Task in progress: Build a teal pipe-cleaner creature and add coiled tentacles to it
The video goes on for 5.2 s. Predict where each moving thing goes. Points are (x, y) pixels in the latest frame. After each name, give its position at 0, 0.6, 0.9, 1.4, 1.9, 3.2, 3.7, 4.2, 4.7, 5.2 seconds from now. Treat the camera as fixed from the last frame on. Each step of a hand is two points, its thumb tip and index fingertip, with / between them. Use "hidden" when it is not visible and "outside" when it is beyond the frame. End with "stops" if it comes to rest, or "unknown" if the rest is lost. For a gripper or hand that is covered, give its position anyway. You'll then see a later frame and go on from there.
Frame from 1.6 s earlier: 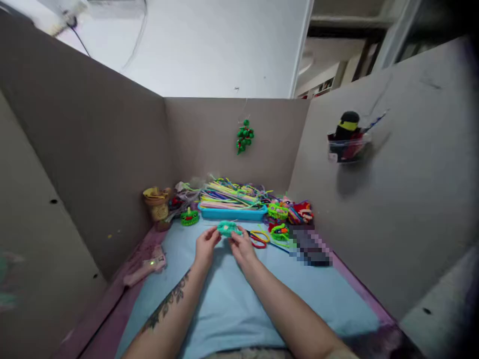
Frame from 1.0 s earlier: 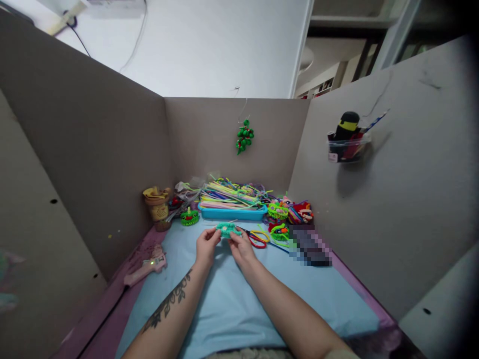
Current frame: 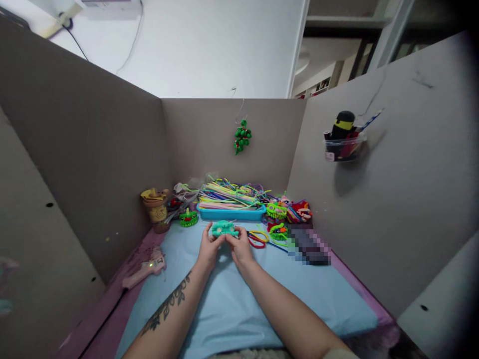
left hand: (224, 235)/(213, 224) (219, 231)/(212, 225) (218, 232)/(213, 226) (220, 233)/(215, 225) (223, 235)/(215, 224) (217, 232)/(212, 225) stops
right hand: (227, 235)/(236, 230) (224, 237)/(233, 227) (234, 231)/(231, 229) (233, 235)/(228, 229) (232, 234)/(228, 230) (232, 232)/(228, 232) (231, 234)/(227, 236) (226, 236)/(225, 232) (229, 231)/(230, 232) (229, 231)/(231, 232)

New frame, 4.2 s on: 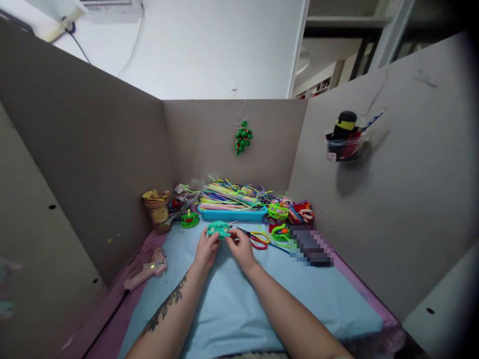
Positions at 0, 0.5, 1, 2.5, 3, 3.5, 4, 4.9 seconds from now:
left hand: (219, 233)/(214, 226) (216, 231)/(213, 226) (219, 232)/(218, 227) (224, 236)/(210, 222) (225, 236)/(209, 221) (225, 235)/(210, 222) (227, 236)/(213, 223) (227, 241)/(215, 222)

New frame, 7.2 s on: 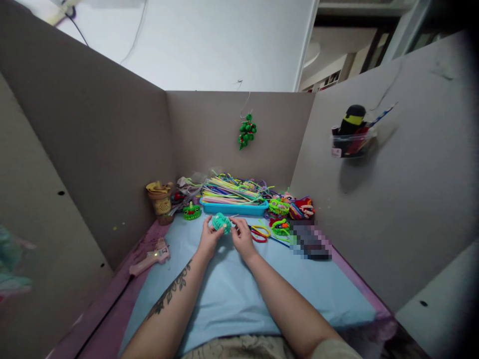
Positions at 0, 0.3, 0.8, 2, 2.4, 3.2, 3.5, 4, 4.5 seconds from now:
right hand: (234, 228)/(229, 220) (229, 231)/(225, 232) (228, 231)/(226, 232) (227, 231)/(225, 229) (228, 230)/(228, 230) (229, 231)/(229, 231) (230, 231)/(229, 231) (230, 229)/(230, 229) (226, 233)/(224, 231)

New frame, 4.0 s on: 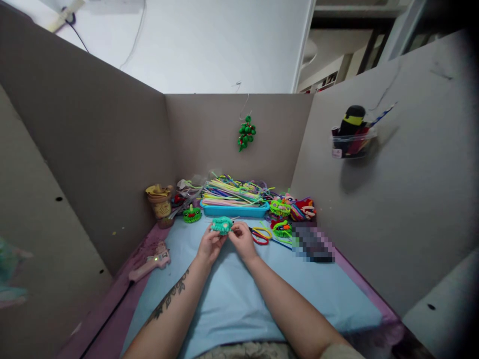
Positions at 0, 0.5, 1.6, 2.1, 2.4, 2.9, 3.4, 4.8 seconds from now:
right hand: (231, 232)/(231, 231) (227, 236)/(225, 234) (225, 233)/(227, 236) (228, 233)/(231, 236) (228, 234)/(232, 235) (228, 230)/(229, 232) (229, 228)/(230, 231) (234, 227)/(238, 221)

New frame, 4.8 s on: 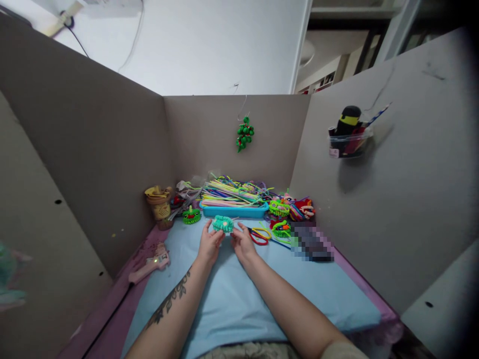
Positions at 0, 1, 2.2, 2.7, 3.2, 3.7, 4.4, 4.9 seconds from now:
left hand: (224, 230)/(212, 220) (227, 232)/(215, 218) (220, 227)/(222, 227) (223, 231)/(223, 231) (212, 227)/(211, 226) (214, 229)/(213, 224) (220, 231)/(219, 227) (222, 231)/(223, 226)
right hand: (233, 228)/(237, 221) (231, 229)/(227, 222) (227, 235)/(224, 224) (229, 233)/(225, 223) (240, 228)/(238, 224) (236, 229)/(232, 232) (226, 237)/(227, 221) (229, 234)/(227, 223)

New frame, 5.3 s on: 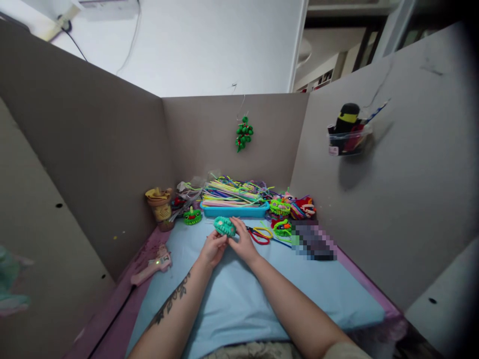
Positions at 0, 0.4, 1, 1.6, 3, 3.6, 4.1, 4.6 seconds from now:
left hand: (228, 235)/(227, 228) (226, 233)/(226, 228) (228, 236)/(225, 229) (227, 234)/(223, 226) (231, 236)/(221, 226) (226, 233)/(220, 225) (228, 235)/(225, 229) (223, 231)/(218, 221)
right hand: (229, 238)/(229, 219) (230, 236)/(229, 220) (232, 231)/(228, 225) (230, 232)/(228, 221) (234, 235)/(230, 226) (228, 236)/(234, 216) (232, 235)/(233, 223) (236, 231)/(238, 223)

